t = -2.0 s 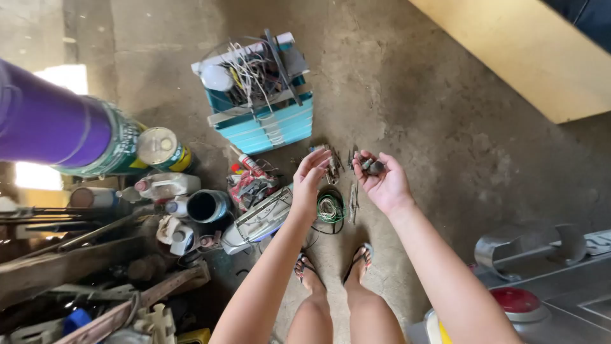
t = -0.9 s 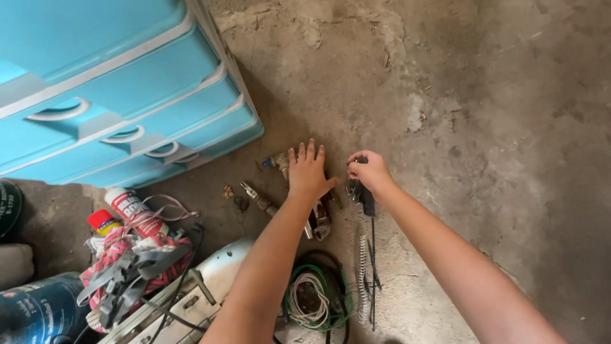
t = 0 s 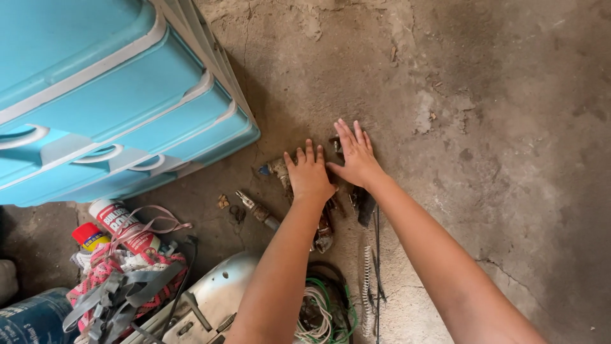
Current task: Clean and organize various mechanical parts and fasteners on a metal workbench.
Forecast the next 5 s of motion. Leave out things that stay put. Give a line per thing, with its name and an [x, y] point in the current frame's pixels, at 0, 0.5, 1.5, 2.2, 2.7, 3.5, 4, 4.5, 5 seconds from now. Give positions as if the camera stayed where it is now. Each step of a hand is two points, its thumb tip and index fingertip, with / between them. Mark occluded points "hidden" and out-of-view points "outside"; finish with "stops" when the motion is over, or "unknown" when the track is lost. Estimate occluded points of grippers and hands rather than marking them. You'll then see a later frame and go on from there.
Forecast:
small metal fittings: [337, 145] [317, 161] [317, 161] [317, 161] [317, 161] [317, 161] hidden hidden hidden
round metal socket fitting: hidden hidden [375, 147] [335, 165] [325, 171] [202, 237] [202, 237] hidden hidden
left hand: [334, 190]/[318, 146] [332, 189]/[312, 149] [319, 180]/[303, 139] [314, 195]/[297, 150] [304, 198]/[289, 153] unknown
right hand: [328, 166]/[336, 124] [346, 159]/[356, 129] [369, 164]/[374, 149] [326, 170]/[330, 161] [324, 167]/[333, 154] unknown

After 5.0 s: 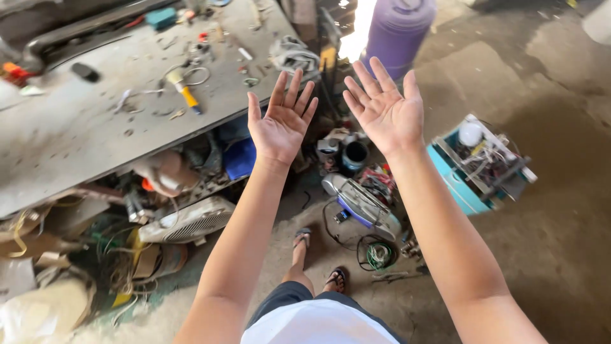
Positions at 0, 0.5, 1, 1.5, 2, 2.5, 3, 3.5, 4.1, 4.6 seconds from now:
teal sponge block: [160, 18] [160, 18] [160, 18] [160, 18] [160, 18] [160, 18] [163, 8] [156, 25] [154, 47] [56, 80]
left hand: [248, 91]/[286, 70] [126, 112]/[157, 83] [47, 96]/[77, 72] [100, 88]/[119, 83] [149, 62]/[153, 72] [158, 64]/[130, 46] [161, 56]/[135, 39] [161, 59]/[135, 42] [114, 66]/[110, 74] [24, 109]/[23, 112]
right hand: [412, 72]/[372, 57] [258, 62]/[219, 63] [155, 45]/[122, 52] [147, 62]/[144, 65] [174, 62]/[173, 59] [177, 59]/[176, 57] [170, 18]/[160, 7] [159, 27]/[157, 21] [150, 38]/[150, 40] [50, 77]/[44, 68]

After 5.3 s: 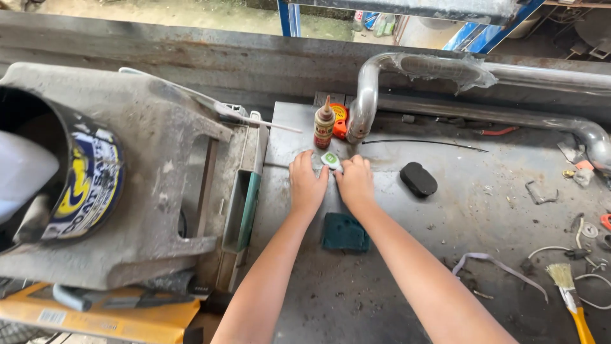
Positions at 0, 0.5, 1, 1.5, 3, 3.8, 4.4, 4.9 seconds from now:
oil bottle with nozzle: [324, 125] [315, 114] [406, 157] outside outside outside outside outside
small white glue bottle with green label: [331, 161] [352, 163] [436, 197] outside outside outside outside outside
left hand: [325, 167]/[312, 150] [327, 128]/[312, 114] [416, 185]/[399, 157] outside outside outside outside outside
right hand: [335, 174]/[341, 166] [354, 164]/[357, 158] [459, 197]/[455, 185] outside outside outside outside outside

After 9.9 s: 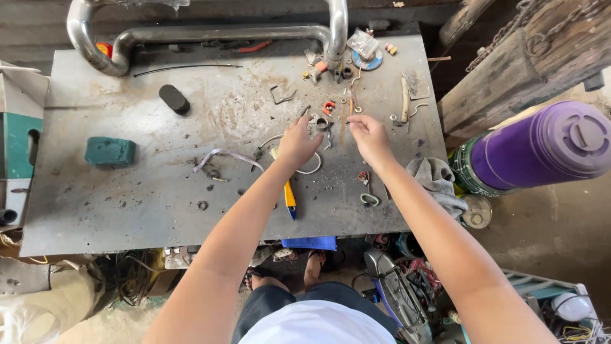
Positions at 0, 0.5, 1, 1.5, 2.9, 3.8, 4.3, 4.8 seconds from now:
blue grinding disc: [367, 57] [367, 57] [367, 57] [367, 57] [376, 42] [343, 112] stops
small clear plastic bag: [363, 43] [363, 43] [363, 43] hidden [374, 13] [247, 81] stops
red and brass valve: [390, 49] [390, 49] [390, 49] [390, 49] [390, 49] [363, 4] [247, 73] [247, 73]
worn green paintbrush: hidden hidden hidden hidden hidden hidden [337, 59] [319, 77]
left hand: [322, 133]/[310, 113] [313, 103]/[301, 78] [320, 20]/outside [373, 49]/[369, 14] [382, 69]/[384, 45] [353, 80]/[350, 70] [347, 84]/[339, 70] [317, 62]/[311, 44]
right hand: [352, 125]/[349, 122] [346, 110]/[342, 103] [368, 31]/[356, 16] [421, 36]/[408, 22] [393, 56]/[392, 52] [368, 28]/[368, 17] [346, 54]/[348, 41] [364, 31]/[370, 18]

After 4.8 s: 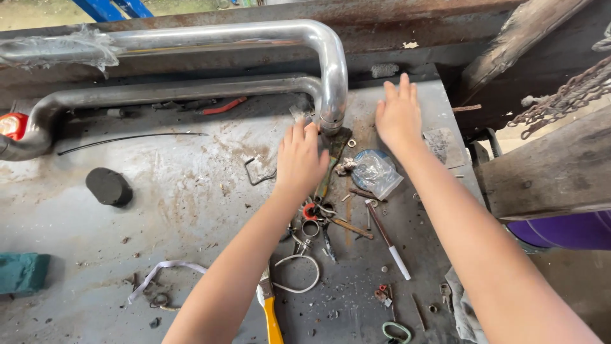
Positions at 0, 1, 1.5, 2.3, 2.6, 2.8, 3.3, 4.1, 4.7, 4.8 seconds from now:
black oval pad: [109, 186] [109, 186] [109, 186] [109, 186] [109, 186] [109, 186] [136, 241] [84, 253] outside outside
black cable tie: [132, 137] [132, 137] [132, 137] [132, 137] [132, 137] [133, 157] [135, 222] [96, 231] [164, 341] outside
red-handled pliers: [224, 106] [224, 106] [236, 108] [230, 161] stops
red and brass valve: [265, 192] [265, 192] [265, 192] [265, 192] [265, 192] [265, 192] [265, 192] [265, 192] [310, 239] [313, 250]
worn green paintbrush: [329, 172] [297, 229] [208, 277] [208, 277] [208, 277] [208, 277] [208, 277] [208, 277] [296, 269] [301, 275]
left hand: [324, 151]/[314, 129] [290, 216]/[281, 190] [170, 191]/[157, 172] [166, 189]/[142, 164] [162, 189]/[135, 163] [155, 194]/[130, 158] [142, 188]/[97, 164] [148, 190]/[123, 165] [262, 282]/[243, 247] [259, 294]/[236, 255]
right hand: [382, 102]/[388, 84] [303, 198]/[304, 175] [193, 140]/[184, 119] [166, 134]/[155, 117] [155, 143]/[151, 134] [165, 172]/[151, 161] [106, 129]/[86, 123] [215, 205]/[197, 188] [309, 274]/[323, 248] [330, 282]/[340, 255]

